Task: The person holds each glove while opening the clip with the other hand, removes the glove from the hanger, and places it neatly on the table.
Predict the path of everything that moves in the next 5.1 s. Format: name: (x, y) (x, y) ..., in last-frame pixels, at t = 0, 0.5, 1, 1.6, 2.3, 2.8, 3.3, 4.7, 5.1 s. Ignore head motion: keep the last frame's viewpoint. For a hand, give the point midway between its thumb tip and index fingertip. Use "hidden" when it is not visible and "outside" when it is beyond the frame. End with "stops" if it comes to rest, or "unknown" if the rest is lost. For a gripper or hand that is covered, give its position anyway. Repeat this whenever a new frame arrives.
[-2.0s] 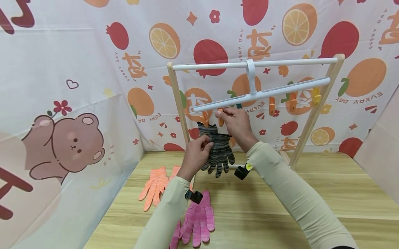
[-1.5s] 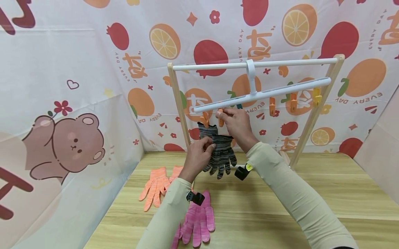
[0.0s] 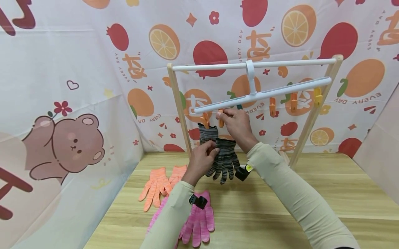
gray striped glove: (224, 159) (225, 161) (225, 162) (226, 165) (227, 168) (229, 172) (230, 174) (228, 184) (227, 190)
left hand: (208, 149) (208, 151) (208, 153) (210, 155) (212, 158) (213, 161) (215, 164) (213, 170) (212, 175)

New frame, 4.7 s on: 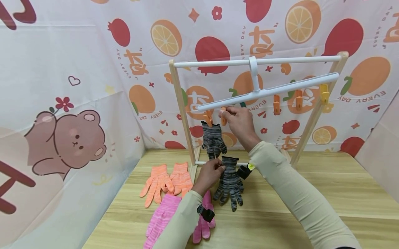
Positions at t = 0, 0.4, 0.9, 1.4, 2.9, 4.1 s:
gray striped glove: (229, 182) (229, 187) (228, 190) (228, 191) stops
gray striped glove: (213, 140) (213, 140) (213, 140) (213, 140) (212, 138) (203, 142)
left hand: (214, 168) (213, 172) (209, 175) (207, 178) (196, 128) (193, 134)
right hand: (210, 109) (210, 108) (210, 109) (210, 109) (209, 110) (197, 117)

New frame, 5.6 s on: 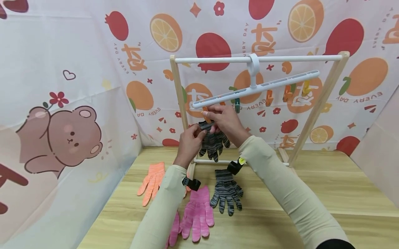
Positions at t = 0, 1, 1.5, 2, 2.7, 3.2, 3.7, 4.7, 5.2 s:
gray striped glove: (214, 142) (211, 142) (209, 147) (207, 150) (208, 151) (209, 152) (210, 153) (219, 151) (226, 151)
left hand: (194, 133) (192, 134) (190, 140) (189, 144) (190, 144) (191, 145) (193, 145) (202, 145) (208, 146)
right hand: (193, 109) (193, 108) (195, 108) (195, 108) (195, 107) (195, 108) (198, 111) (215, 114) (223, 113)

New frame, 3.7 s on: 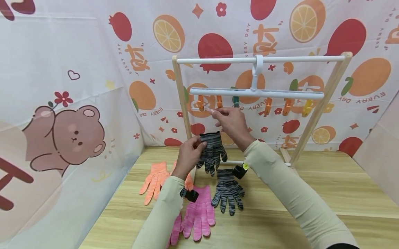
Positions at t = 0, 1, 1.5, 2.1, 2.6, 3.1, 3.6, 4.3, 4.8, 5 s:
gray striped glove: (212, 152) (220, 151) (228, 151) (232, 152) (237, 153) (241, 154) (246, 158) (255, 163) (259, 166) (261, 168)
left hand: (194, 145) (203, 145) (209, 146) (213, 147) (218, 146) (222, 148) (229, 150) (238, 154) (242, 157) (244, 157)
right hand: (200, 111) (217, 114) (224, 113) (232, 111) (241, 114) (250, 117) (257, 117) (262, 118) (264, 119) (264, 120)

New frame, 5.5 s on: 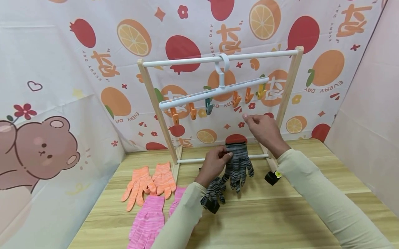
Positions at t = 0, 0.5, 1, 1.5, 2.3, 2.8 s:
gray striped glove: (238, 164) (239, 167) (238, 172) (235, 177) (235, 181) (235, 181)
left hand: (221, 156) (221, 159) (221, 161) (217, 166) (214, 172) (210, 172)
right hand: (234, 117) (232, 119) (230, 122) (229, 122) stops

